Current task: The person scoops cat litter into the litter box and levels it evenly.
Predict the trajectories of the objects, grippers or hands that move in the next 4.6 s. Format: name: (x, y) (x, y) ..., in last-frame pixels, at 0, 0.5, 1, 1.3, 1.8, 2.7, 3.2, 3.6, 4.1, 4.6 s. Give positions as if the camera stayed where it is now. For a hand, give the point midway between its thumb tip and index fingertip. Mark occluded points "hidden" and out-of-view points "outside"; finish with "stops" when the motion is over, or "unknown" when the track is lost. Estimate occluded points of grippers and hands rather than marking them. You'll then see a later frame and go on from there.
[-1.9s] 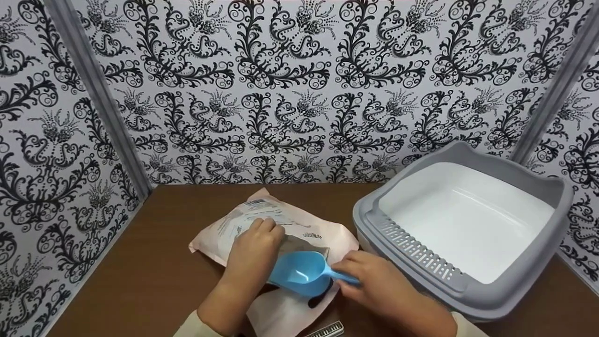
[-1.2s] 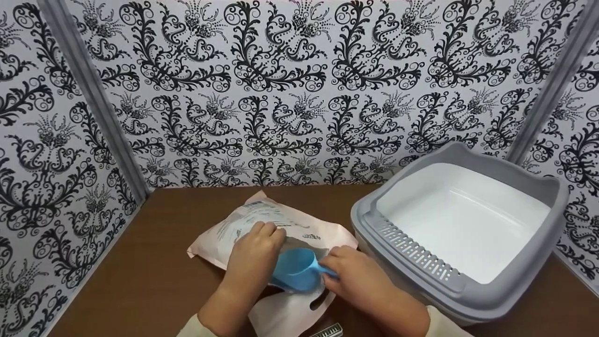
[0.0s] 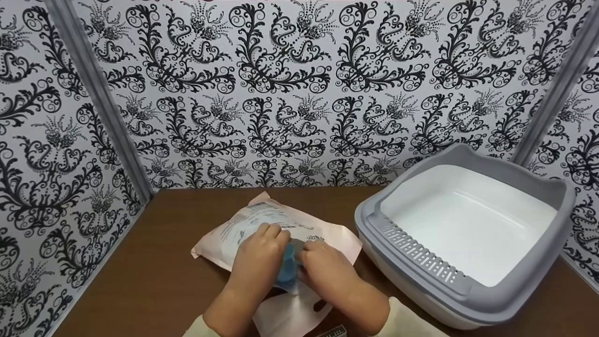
blue plastic scoop: (288, 267) (284, 270) hidden hidden hidden (292, 268) (289, 268) (295, 267) (308, 273) (319, 279)
right hand: (305, 271) (295, 269) (286, 260) (286, 261) (292, 270) (298, 277) (309, 281) (322, 285) (343, 295) (359, 306)

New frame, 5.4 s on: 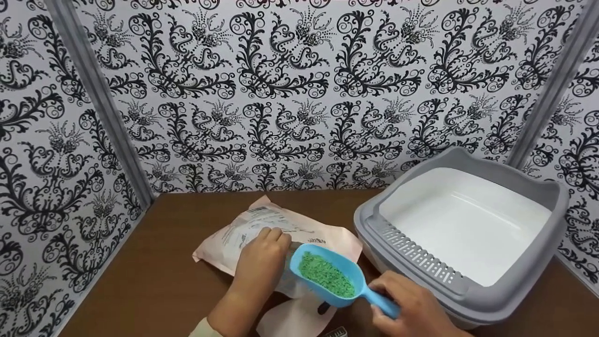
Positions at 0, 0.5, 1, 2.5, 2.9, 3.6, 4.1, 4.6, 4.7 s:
blue plastic scoop: (333, 278) (374, 253) (409, 222) (451, 219) (456, 223) (458, 218) (453, 214) (458, 214) (459, 213)
right hand: (374, 303) (412, 282) (444, 250) (478, 231) (480, 231) (482, 225) (477, 218) stops

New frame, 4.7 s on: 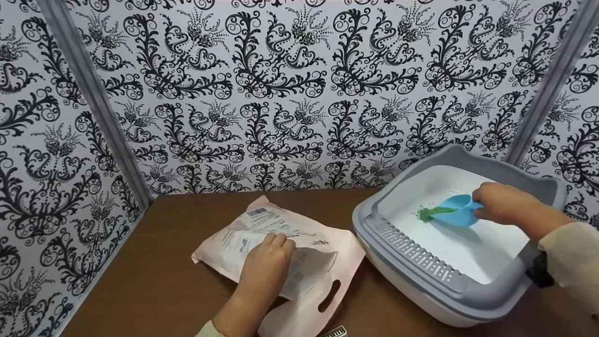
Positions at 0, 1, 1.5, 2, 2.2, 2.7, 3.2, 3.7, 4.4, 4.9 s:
blue plastic scoop: (458, 211) (456, 202) (455, 201) (455, 199) (455, 199) (441, 198) (430, 204) (419, 216) (406, 225) (393, 233)
right hand: (479, 216) (480, 211) (483, 210) (482, 210) (480, 207) (474, 210) (465, 221) (453, 234) (440, 243) (429, 250)

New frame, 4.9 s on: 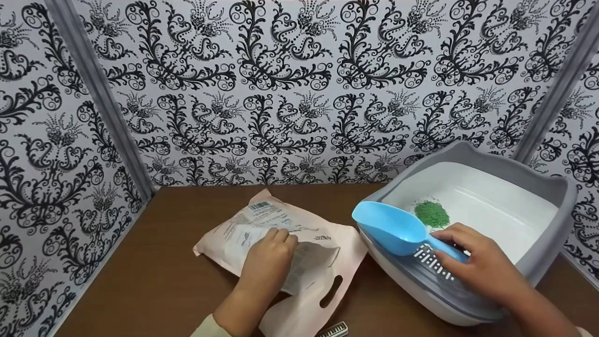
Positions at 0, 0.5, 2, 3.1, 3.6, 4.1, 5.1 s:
blue plastic scoop: (397, 230) (378, 247) (327, 277) (309, 273) (302, 270) (296, 266) (287, 269)
left hand: (291, 247) (291, 247) (291, 247) (289, 245) (287, 241) stops
right hand: (434, 248) (417, 262) (365, 290) (340, 282) (331, 278) (319, 272) (300, 264)

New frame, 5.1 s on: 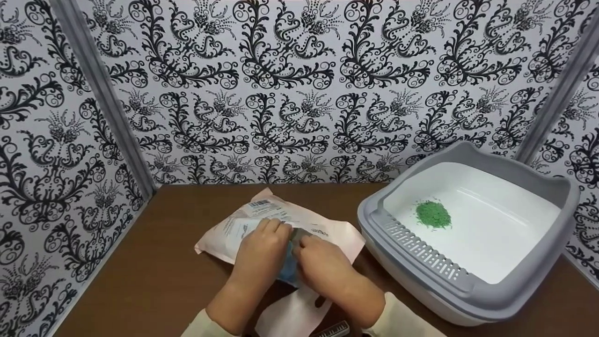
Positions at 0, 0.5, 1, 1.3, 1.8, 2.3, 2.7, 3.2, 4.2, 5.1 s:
right hand: (302, 263) (297, 260) (292, 257) (291, 255) unknown

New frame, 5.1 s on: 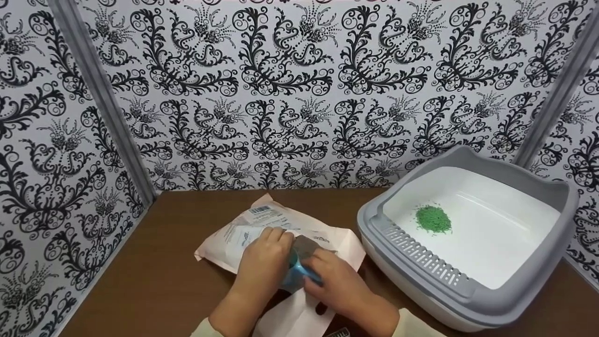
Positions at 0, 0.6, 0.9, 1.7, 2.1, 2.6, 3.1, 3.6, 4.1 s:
blue plastic scoop: (294, 268) (298, 267) (301, 265) (310, 264) (315, 267) (321, 269) (328, 267) (339, 266) (359, 251)
right hand: (306, 276) (317, 276) (321, 276) (341, 279) (346, 282) (356, 284) (366, 284) (379, 284) (398, 272)

